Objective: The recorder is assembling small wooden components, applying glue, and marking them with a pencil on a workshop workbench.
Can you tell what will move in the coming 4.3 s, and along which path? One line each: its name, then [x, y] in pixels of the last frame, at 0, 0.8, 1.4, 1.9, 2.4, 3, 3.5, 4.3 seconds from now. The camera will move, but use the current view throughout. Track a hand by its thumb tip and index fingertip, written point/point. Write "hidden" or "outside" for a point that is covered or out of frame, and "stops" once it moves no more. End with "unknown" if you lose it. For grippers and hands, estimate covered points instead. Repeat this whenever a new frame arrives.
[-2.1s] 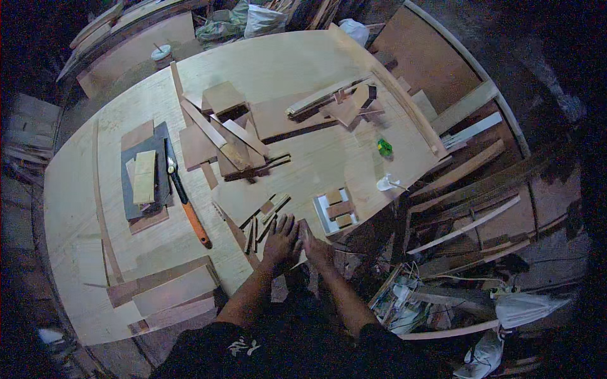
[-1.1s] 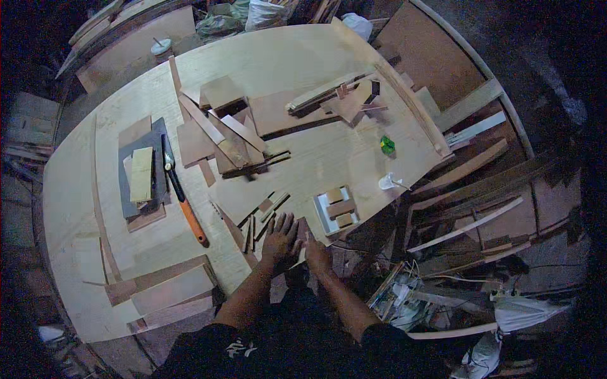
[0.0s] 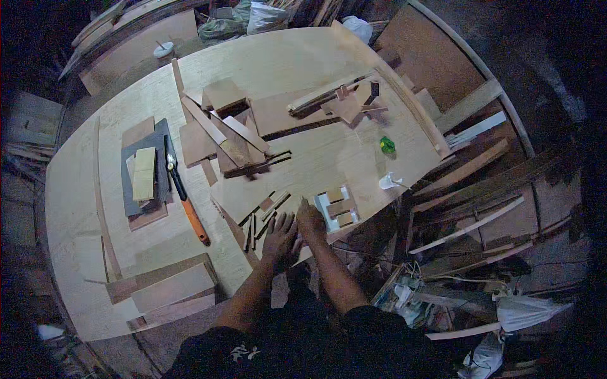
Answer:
thin wooden strip: [304, 202] [308, 208] [322, 224] [320, 221] [316, 220] [316, 221] [303, 227] [302, 216]
right hand: [303, 213]/[305, 208] [314, 203]/[307, 212] [328, 221]/[314, 221] [326, 220]/[314, 220] [319, 217]/[312, 217] [320, 214]/[310, 214] [301, 229]/[305, 223] [301, 223]/[303, 226]

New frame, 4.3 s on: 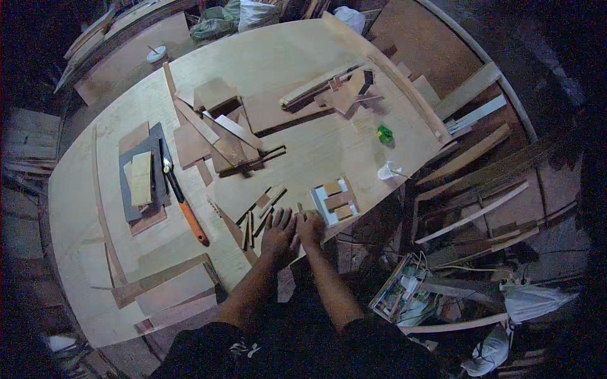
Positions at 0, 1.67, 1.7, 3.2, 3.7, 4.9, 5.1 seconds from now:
thin wooden strip: [302, 211] [302, 225] [302, 225] [306, 228] [328, 228] [328, 223] [324, 226]
left hand: [297, 236]/[293, 216] [229, 224]/[273, 197] [229, 224]/[272, 197] [294, 245]/[295, 228] stops
right hand: [301, 218]/[303, 221] [287, 268]/[281, 249] [285, 271]/[278, 254] [305, 234]/[302, 228] [323, 242]/[317, 224] [326, 232]/[312, 216] [325, 239]/[308, 217]

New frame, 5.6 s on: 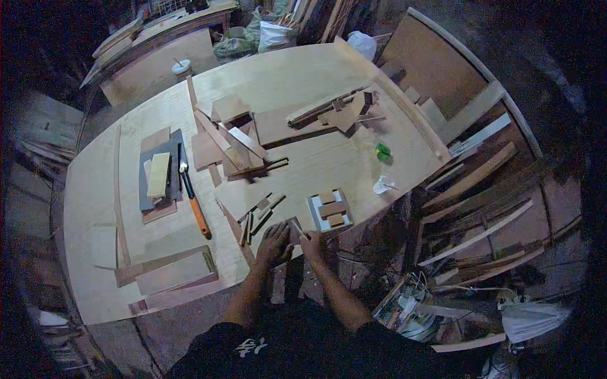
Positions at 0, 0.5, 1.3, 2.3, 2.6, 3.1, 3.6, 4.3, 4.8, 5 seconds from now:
thin wooden strip: [301, 230] [292, 232] [291, 217] [285, 217] [294, 240] [299, 242] [293, 242] [292, 211] [286, 199] [283, 192]
right hand: [298, 236]/[302, 233] [293, 238]/[297, 237] [293, 225]/[297, 230] [286, 226]/[289, 227] [293, 243]/[297, 246] [301, 247]/[302, 244] [289, 231]/[292, 231] [290, 224]/[294, 225] [297, 193]/[301, 197] [294, 195]/[296, 197]

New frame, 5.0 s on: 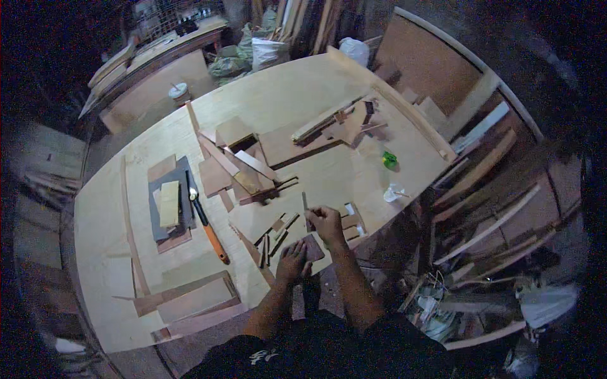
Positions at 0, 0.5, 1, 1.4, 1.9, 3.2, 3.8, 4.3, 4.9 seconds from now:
thin wooden strip: [306, 210] [353, 248] [370, 263] [374, 258] [366, 260] [366, 255] [367, 254] [366, 244] [364, 245]
right hand: [316, 212]/[318, 213] [361, 250]/[359, 229] [374, 269]/[368, 247] [377, 272]/[368, 255] [372, 266]/[366, 247] [377, 255]/[363, 238] [367, 273]/[359, 238] [366, 260]/[360, 233] [369, 253]/[354, 238]

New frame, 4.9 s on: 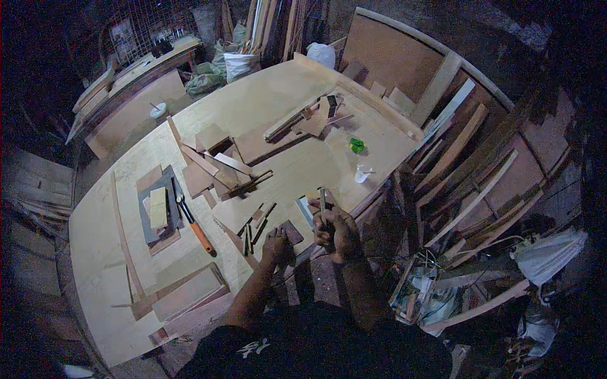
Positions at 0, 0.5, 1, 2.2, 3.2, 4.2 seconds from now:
thin wooden strip: [322, 208] [318, 208] [318, 208] [310, 208] [295, 234] [295, 234]
right hand: [327, 213]/[314, 203] [321, 213]/[313, 202] [321, 215]/[311, 202] [311, 216]/[309, 193] [297, 240]/[299, 236] [297, 241]/[300, 243]

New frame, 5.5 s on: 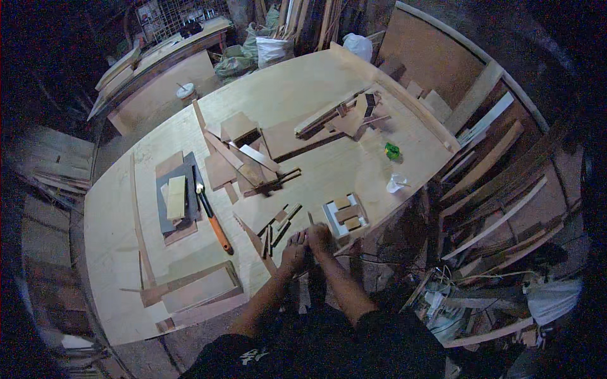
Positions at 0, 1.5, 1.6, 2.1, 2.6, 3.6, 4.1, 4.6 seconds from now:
thin wooden strip: [311, 222] [279, 233] [314, 202] [307, 221] [314, 229] [356, 228] [332, 224] [332, 238]
left hand: [304, 250]/[304, 236] [297, 252]/[294, 238] [312, 249]/[310, 235] [306, 251]/[302, 236] [309, 250]/[306, 235] [302, 250]/[296, 236] [331, 236]/[330, 228] [325, 241]/[321, 235]
right hand: [308, 236]/[310, 235] [307, 241]/[307, 243] [315, 211]/[316, 213] [315, 225]/[310, 220] [321, 243]/[317, 239] [353, 233]/[354, 229] [342, 248]/[340, 238] [339, 248]/[338, 240]

